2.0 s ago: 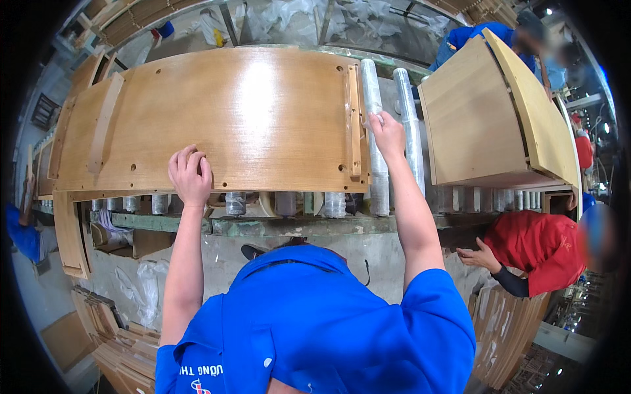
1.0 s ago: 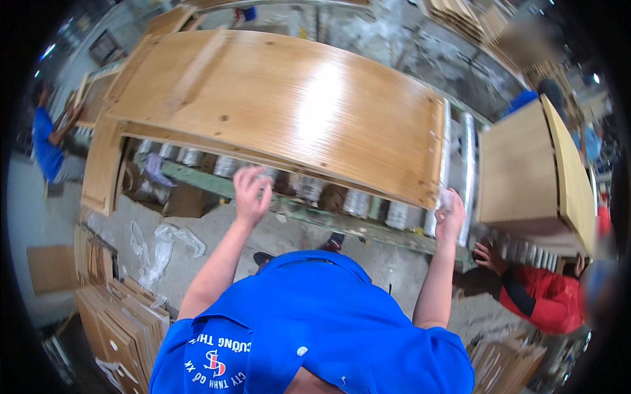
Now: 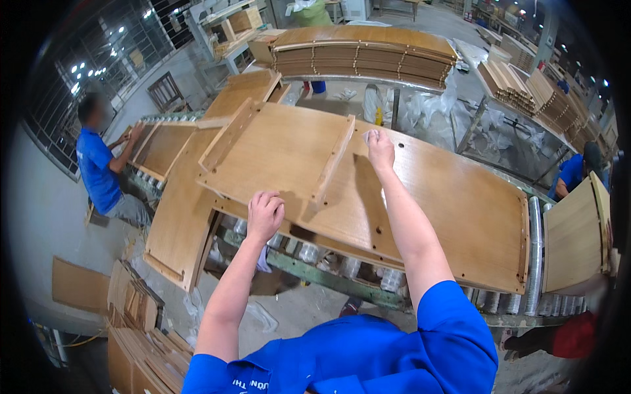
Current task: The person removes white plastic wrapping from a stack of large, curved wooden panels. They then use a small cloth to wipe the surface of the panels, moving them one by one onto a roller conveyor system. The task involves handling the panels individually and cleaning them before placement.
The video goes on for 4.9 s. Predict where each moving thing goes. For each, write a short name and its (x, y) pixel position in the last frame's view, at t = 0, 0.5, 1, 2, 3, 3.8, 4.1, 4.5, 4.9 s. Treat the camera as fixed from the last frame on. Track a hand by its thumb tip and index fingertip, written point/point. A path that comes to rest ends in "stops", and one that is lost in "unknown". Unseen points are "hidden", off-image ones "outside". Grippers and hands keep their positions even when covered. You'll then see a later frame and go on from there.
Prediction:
small white cone-shaped cloth: (371, 136) (354, 138) (333, 199) (365, 129) (344, 199) (348, 221) (290, 159) (204, 156) (206, 167)
left hand: (284, 208)/(284, 204) (287, 196)/(286, 184) (293, 196)/(293, 183) (288, 196)/(288, 187) (289, 193)/(289, 187) (282, 210)/(285, 192) (296, 224)/(302, 197) (310, 226)/(314, 198) (311, 225)/(314, 196)
right hand: (373, 130)/(376, 137) (352, 134)/(360, 139) (333, 195)/(340, 204) (368, 122)/(372, 130) (348, 191)/(354, 200) (359, 208)/(353, 210) (293, 153)/(285, 151) (198, 150)/(204, 151) (200, 165)/(209, 162)

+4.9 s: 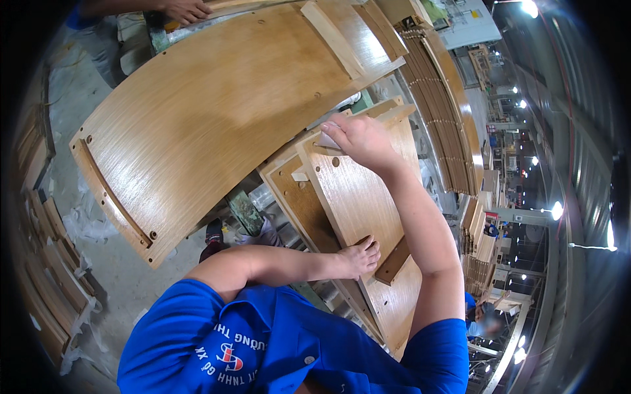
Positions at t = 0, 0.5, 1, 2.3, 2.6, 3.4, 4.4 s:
small white cone-shaped cloth: (328, 138) (345, 126) (375, 114) (406, 100) (412, 103) (384, 113) (378, 187)
left hand: (359, 279)/(378, 260) (359, 278)/(378, 260) (366, 273)/(378, 260) (365, 276)/(376, 264) (365, 281)/(378, 268) (364, 277)/(376, 266) (338, 282)/(346, 280)
right hand: (329, 128)/(336, 131) (344, 119)/(350, 123) (376, 103)/(385, 111) (408, 88)/(412, 97) (412, 90)/(417, 97) (386, 103)/(390, 112) (390, 180)/(380, 175)

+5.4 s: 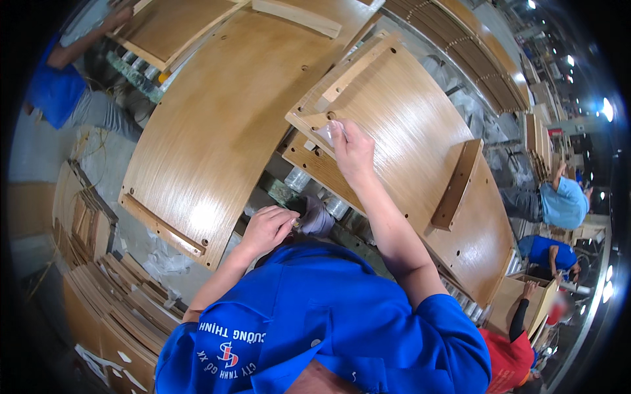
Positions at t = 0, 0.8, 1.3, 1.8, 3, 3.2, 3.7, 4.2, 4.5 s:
small white cone-shaped cloth: (329, 132) (380, 186) (414, 223) (437, 248) (468, 290) (472, 295) (474, 298) (481, 309) (480, 310)
left hand: (294, 221)/(296, 217) (317, 227)/(320, 223) (347, 212)/(352, 209) (353, 213)/(364, 204) (356, 212)/(366, 202) (355, 210)/(363, 200) (354, 209)/(361, 196) (364, 212)/(371, 200) (363, 213)/(370, 199)
right hand: (334, 125)/(337, 126) (386, 181)/(387, 184) (422, 221)/(419, 222) (446, 248)/(441, 248) (475, 291)/(469, 292) (478, 297)/(473, 297) (481, 299)/(475, 300) (487, 310)/(482, 311) (486, 312)/(481, 312)

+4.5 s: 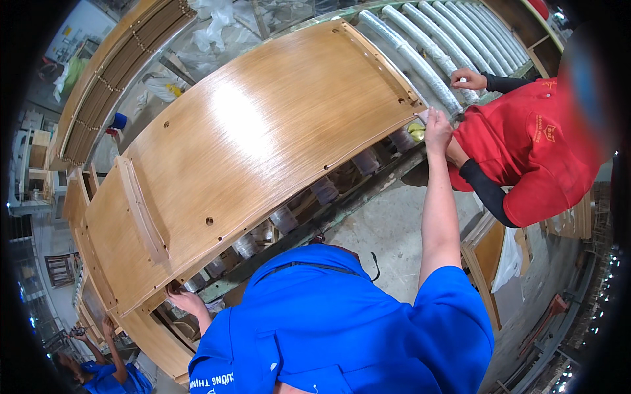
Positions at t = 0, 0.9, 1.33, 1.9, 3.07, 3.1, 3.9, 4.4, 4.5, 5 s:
small white cone-shaped cloth: (424, 115) (246, 172) (169, 274) (217, 295) (336, 322) (342, 321) (297, 331) (272, 329) (266, 322) (255, 315)
left hand: (177, 289)/(166, 284) (178, 315)/(173, 314) (151, 315)/(145, 313) (144, 304)/(137, 301) (329, 332)/(323, 322) (335, 331)/(328, 320) (284, 333)/(287, 329) (262, 338)/(264, 335) (258, 333)/(258, 329) (245, 329)/(256, 333)
right hand: (432, 106)/(432, 112) (250, 181)/(232, 163) (170, 268)/(159, 275) (218, 288)/(202, 287) (333, 330)/(328, 307) (341, 329)/(336, 307) (306, 334)/(295, 315) (275, 334)/(264, 314) (269, 331)/(261, 308) (254, 325)/(247, 302)

